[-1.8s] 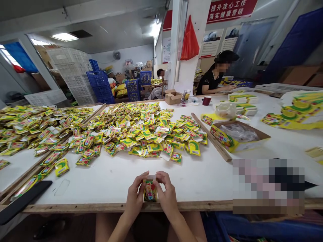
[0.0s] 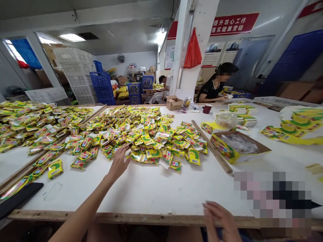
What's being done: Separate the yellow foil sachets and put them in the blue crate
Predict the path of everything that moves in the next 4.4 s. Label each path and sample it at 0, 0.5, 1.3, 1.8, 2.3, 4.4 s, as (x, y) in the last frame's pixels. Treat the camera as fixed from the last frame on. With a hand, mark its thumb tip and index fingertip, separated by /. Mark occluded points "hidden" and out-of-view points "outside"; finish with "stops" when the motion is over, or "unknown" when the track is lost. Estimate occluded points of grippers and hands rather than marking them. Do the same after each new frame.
yellow foil sachet: (124, 152) (147, 199) (147, 199) (148, 201) (147, 199) hidden
bunch of yellow foil sachets: (143, 140) (143, 140) (143, 140) (143, 140) (143, 140) (122, 145)
left hand: (131, 156)/(131, 147) (145, 193)/(145, 186) (146, 194)/(149, 189) (146, 192)/(150, 190) (147, 194)/(149, 189) (89, 140)/(89, 142)
right hand: (206, 211)/(205, 206) (154, 192)/(151, 187) (151, 193)/(149, 190) (152, 193)/(150, 192) (152, 190)/(151, 191) (124, 130)/(127, 128)

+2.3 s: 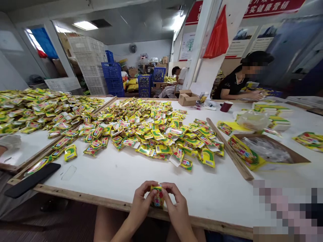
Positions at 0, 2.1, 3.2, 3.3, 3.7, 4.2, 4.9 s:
bunch of yellow foil sachets: (150, 134) (132, 138) (152, 160) stops
yellow foil sachet: hidden hidden (155, 200) (155, 200) (167, 194) (169, 201) (171, 201)
left hand: (157, 191)/(159, 186) (101, 130)/(101, 132) (119, 154)/(116, 147) (125, 164)/(123, 156) (159, 197)/(160, 184) (165, 193)/(169, 190) (167, 192)/(169, 188)
right hand: (163, 188)/(161, 188) (134, 123)/(137, 121) (164, 188)/(166, 194) (163, 199)/(166, 203) (170, 192)/(169, 195) (173, 193)/(169, 193) (174, 192)/(171, 188)

